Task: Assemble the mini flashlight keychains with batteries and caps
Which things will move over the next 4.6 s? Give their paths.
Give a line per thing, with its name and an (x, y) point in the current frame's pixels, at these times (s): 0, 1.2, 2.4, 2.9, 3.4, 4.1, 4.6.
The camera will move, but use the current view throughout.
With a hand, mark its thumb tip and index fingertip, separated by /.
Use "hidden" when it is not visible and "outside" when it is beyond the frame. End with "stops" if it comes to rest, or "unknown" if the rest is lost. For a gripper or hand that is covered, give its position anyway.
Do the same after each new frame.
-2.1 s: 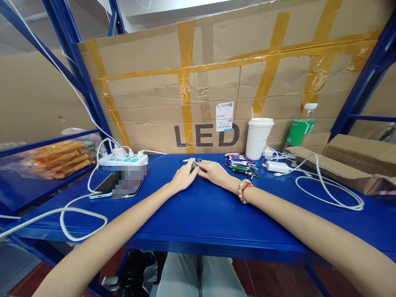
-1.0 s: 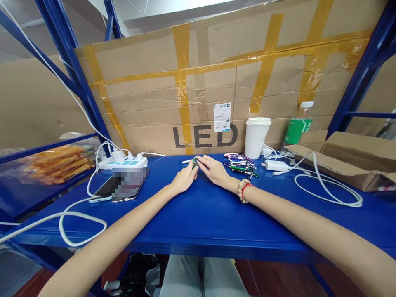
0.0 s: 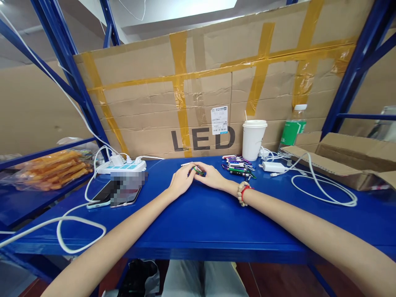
green mini flashlight body: (197, 171) (204, 166) (206, 171) (206, 171) (206, 171) (210, 170) (208, 165)
green keychain cap with clip: hidden hidden hidden (242, 176) (225, 182) (219, 178) (220, 177)
left hand: (195, 169)/(199, 168) (194, 167)/(195, 167) (194, 168)/(194, 169) (197, 175)/(205, 171) (198, 176)/(206, 175) (201, 175)/(206, 169) (205, 168)/(207, 168)
right hand: (195, 175)/(189, 164) (210, 154)/(207, 160) (229, 168)/(236, 170) (246, 178)/(242, 176) (226, 187)/(222, 187) (223, 181)/(221, 179) (224, 179)/(222, 180)

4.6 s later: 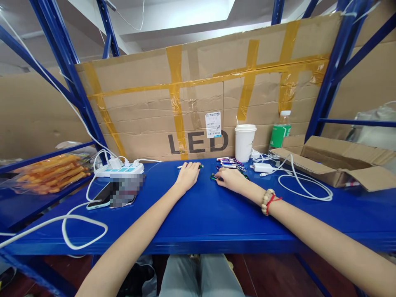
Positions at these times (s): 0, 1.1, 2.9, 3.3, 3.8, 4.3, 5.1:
left hand: (200, 170)/(201, 169) (209, 170)/(204, 171) unknown
right hand: (218, 179)/(216, 180) (213, 171)/(206, 168) (210, 175)/(206, 173) (211, 178)/(212, 181) (212, 177)/(212, 179) (213, 170)/(209, 171) (215, 177)/(209, 174)

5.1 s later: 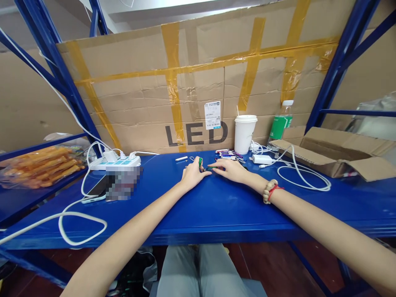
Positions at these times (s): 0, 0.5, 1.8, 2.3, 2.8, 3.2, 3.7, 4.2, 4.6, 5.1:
left hand: (211, 173)/(202, 166) (208, 168)/(201, 164) (205, 161)/(201, 164) (205, 161)/(202, 163) (207, 160)/(206, 165) (211, 165)/(210, 167) (212, 166)/(213, 169) (214, 166)/(213, 170) (211, 169)/(214, 170) (210, 166)/(209, 169)
right hand: (214, 168)/(208, 165) (228, 158)/(227, 158) (218, 170)/(216, 171) (218, 170)/(217, 170) (220, 172)/(215, 171) (217, 169)/(212, 168) (212, 162)/(209, 157) (213, 163)/(210, 159) (212, 168)/(207, 160) (213, 164)/(208, 155)

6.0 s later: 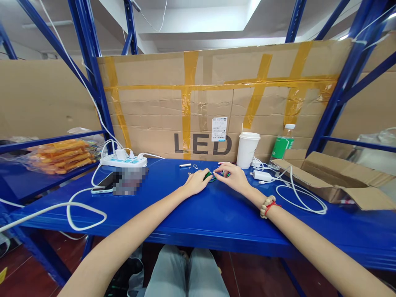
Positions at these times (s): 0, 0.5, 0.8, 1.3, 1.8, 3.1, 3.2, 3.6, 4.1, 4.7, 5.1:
green mini flashlight body: (208, 175) (208, 176) (208, 176) (207, 174) (208, 174) (207, 172) (202, 168) (197, 169) (201, 169) (205, 171) (208, 171)
left hand: (212, 175)/(210, 178) (212, 176)/(211, 179) (212, 176)/(211, 178) (211, 174)/(209, 177) (212, 174)/(209, 178) (211, 173)/(209, 174) (206, 168)/(204, 170) (200, 168)/(198, 170) (204, 170)/(202, 170) (208, 173)/(209, 171) (210, 173)/(213, 171)
right hand: (216, 174)/(214, 173) (214, 175)/(212, 175) (214, 175)/(212, 174) (219, 179)/(214, 178) (218, 179)/(216, 180) (214, 171)/(214, 172) (216, 172)/(214, 171) (207, 182)/(202, 178) (206, 184)/(204, 183) (211, 173)/(212, 172) (213, 170)/(211, 168)

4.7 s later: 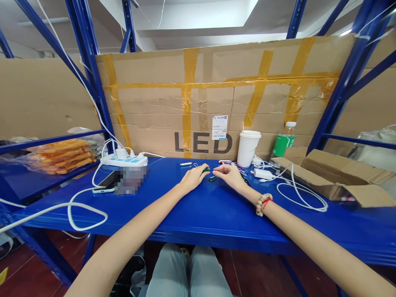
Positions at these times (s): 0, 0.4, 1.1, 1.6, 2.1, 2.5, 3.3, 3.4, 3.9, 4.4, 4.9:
green mini flashlight body: (205, 170) (209, 170) (210, 170) (210, 175) (212, 176) (212, 175) (211, 171) (212, 172) (213, 177) (212, 175) (212, 173)
left hand: (209, 172)/(210, 170) (211, 172)/(214, 170) (211, 172)/(215, 169) (212, 177)/(213, 177) (213, 179)/(213, 178) (213, 177)/(213, 176) (212, 173)/(214, 171) (212, 173)/(215, 172) (214, 178)/(215, 178) (212, 176)/(214, 177) (213, 175)/(217, 172)
right hand: (212, 171)/(213, 171) (214, 169)/(212, 167) (213, 172)/(212, 170) (214, 177)/(214, 178) (215, 177)/(215, 179) (214, 175)/(215, 178) (214, 172)/(213, 171) (214, 173)/(213, 173) (215, 178)/(217, 179) stops

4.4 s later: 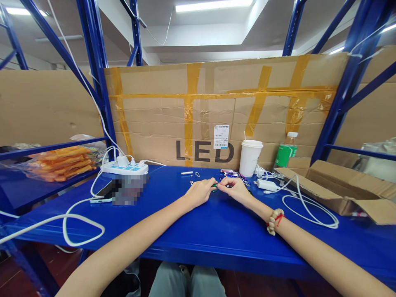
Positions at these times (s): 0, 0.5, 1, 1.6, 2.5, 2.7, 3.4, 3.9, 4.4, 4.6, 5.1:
left hand: (215, 187)/(216, 188) (215, 185)/(219, 183) (215, 181)/(220, 179) (216, 184)/(220, 184) (216, 188)/(217, 187) (216, 186)/(217, 185) (215, 184)/(218, 179) (212, 184)/(214, 181) stops
right hand: (216, 185)/(219, 190) (217, 180)/(221, 188) (217, 178)/(218, 179) (218, 183)/(218, 184) (217, 187)/(223, 191) (217, 184)/(223, 190) (216, 181)/(222, 187) (215, 183)/(216, 185) stops

